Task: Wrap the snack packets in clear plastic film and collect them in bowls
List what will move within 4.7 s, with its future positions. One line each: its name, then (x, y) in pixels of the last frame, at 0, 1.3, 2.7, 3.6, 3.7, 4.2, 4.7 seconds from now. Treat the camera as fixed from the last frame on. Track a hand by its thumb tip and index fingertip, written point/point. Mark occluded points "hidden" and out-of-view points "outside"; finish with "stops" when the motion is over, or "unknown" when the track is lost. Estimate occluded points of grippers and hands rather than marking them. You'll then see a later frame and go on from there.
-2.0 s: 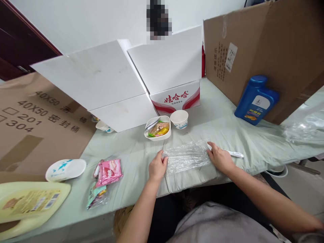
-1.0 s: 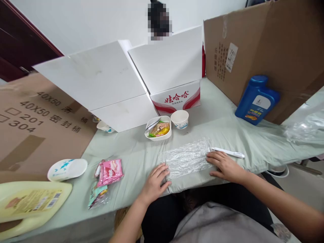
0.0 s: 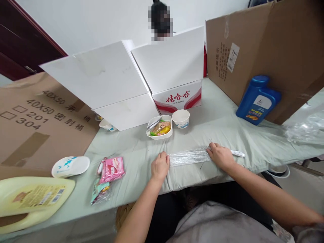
clear plastic film: (189, 157) (191, 164) (186, 163) (190, 168) (190, 169) (185, 160) (186, 159)
left hand: (166, 156)/(165, 155) (190, 177)/(195, 165) (181, 165)/(182, 158) (185, 163)/(188, 160) (186, 164)/(188, 164) (181, 164)/(183, 152) (182, 160)/(183, 157)
right hand: (209, 148)/(211, 147) (198, 169)/(196, 170) (177, 149)/(178, 149) (198, 182)/(192, 175) (198, 182)/(193, 180) (187, 154)/(188, 155) (188, 152)/(188, 150)

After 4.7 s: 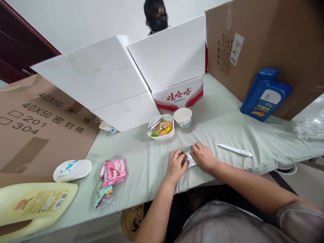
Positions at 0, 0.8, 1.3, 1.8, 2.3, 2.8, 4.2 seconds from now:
clear plastic film: (190, 159) (189, 160) (182, 114) hidden hidden hidden hidden
pink snack packets: (115, 171) (115, 171) (115, 171) (107, 173) (160, 151) (183, 156) (183, 156)
clear plastic film: (115, 173) (115, 173) (115, 173) (108, 173) (160, 150) (183, 156) (169, 161)
white pen-shaped cutter: (235, 150) (235, 150) (235, 150) (235, 150) (235, 150) (225, 144) (223, 147)
left hand: (186, 160)/(187, 158) (179, 161)/(186, 161) (182, 116)/(184, 115) (132, 154)/(125, 152) (160, 157)/(161, 149) (179, 160)/(176, 154) (157, 170)/(156, 168)
right hand: (191, 152)/(191, 150) (195, 149)/(192, 151) (195, 149)/(192, 151) (193, 151)/(192, 152) (192, 152)/(191, 153) (226, 145)/(224, 143) (198, 164)/(197, 164)

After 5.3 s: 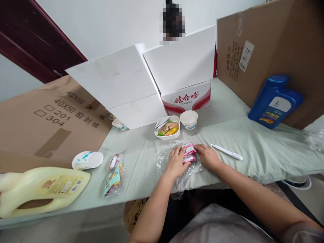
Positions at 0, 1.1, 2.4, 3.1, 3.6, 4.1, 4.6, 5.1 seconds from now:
pink snack packets: (188, 153) (172, 125) stops
clear plastic film: (176, 169) (182, 160) (183, 161) (183, 162) (186, 165) (187, 164) (184, 163) (190, 165)
left hand: (188, 161)/(187, 147) (186, 169)/(185, 164) (160, 156)/(158, 155) (170, 174)/(164, 161) (161, 181)/(165, 181) (162, 165)/(163, 164) (175, 165)/(173, 157) (195, 178)/(194, 167)
right hand: (199, 151)/(193, 147) (197, 154)/(194, 150) (202, 150)/(202, 146) (200, 173)/(197, 156) (215, 182)/(209, 173) (211, 157)/(210, 158) (197, 166)/(194, 155) (219, 183)/(210, 173)

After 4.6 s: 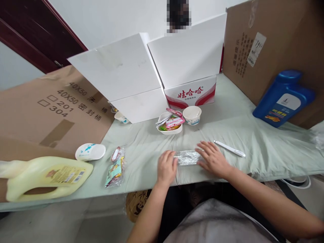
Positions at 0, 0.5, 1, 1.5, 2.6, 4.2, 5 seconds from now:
clear plastic film: (186, 157) (192, 160) (203, 159) (203, 157) (202, 162) (199, 148) (194, 113)
left hand: (176, 160)/(175, 152) (196, 173)/(195, 163) (201, 179)/(201, 164) (206, 177)/(207, 170) (198, 157)/(202, 156) (197, 158)/(198, 153) (196, 115)/(199, 113)
right hand: (198, 162)/(196, 150) (221, 179)/(212, 168) (211, 166)/(207, 166) (197, 146)/(198, 145) (206, 180)/(201, 177) (204, 143)/(200, 144) (204, 142)/(202, 143)

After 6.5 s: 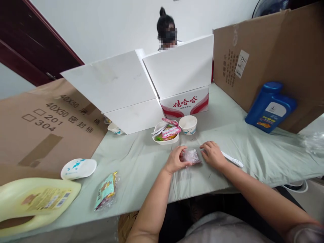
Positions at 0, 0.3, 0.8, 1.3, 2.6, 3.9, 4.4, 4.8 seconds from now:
small reddish sausage packets: (190, 157) (190, 158) (189, 157) (186, 156) (187, 170) (189, 162) (166, 130) (167, 129)
clear plastic film: (190, 156) (191, 158) (186, 155) (186, 156) (185, 173) (191, 172) (191, 172) (188, 170)
white pen-shaped cutter: (231, 159) (216, 149) (211, 155) (231, 155) stops
left hand: (191, 162)/(187, 149) (192, 162)/(190, 151) (173, 149)/(173, 146) (181, 152)/(183, 151) (167, 148)/(168, 148) (189, 168)/(190, 159) (169, 135)/(167, 125) (183, 174)/(182, 161)
right hand: (203, 150)/(201, 148) (218, 151)/(215, 149) (215, 156)/(212, 154) (192, 162)/(190, 154) (200, 168)/(199, 168) (194, 168)/(194, 153) (194, 167)/(194, 153) (194, 171)/(193, 154)

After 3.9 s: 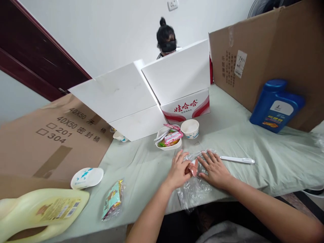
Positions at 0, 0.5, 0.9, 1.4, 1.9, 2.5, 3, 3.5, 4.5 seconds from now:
small reddish sausage packets: (193, 167) (168, 136) stops
clear plastic film: (195, 181) (195, 181) (192, 176) (195, 176) (192, 177) (199, 177) (201, 186) (194, 190) (196, 177)
left hand: (194, 174)/(194, 164) (171, 141)/(168, 130) (188, 180)/(186, 166) (193, 210)/(198, 197) (190, 208)/(194, 205) (187, 207)/(190, 200) (188, 194)/(188, 188) (166, 164)/(165, 161) (177, 175)/(175, 170)
right hand: (199, 173)/(198, 157) (199, 172)/(198, 157) (199, 177)/(198, 159) (204, 175)/(199, 169) (201, 178)/(197, 164) (234, 197)/(223, 194) (220, 173)/(214, 173) (214, 172)/(211, 174) (216, 162)/(215, 163)

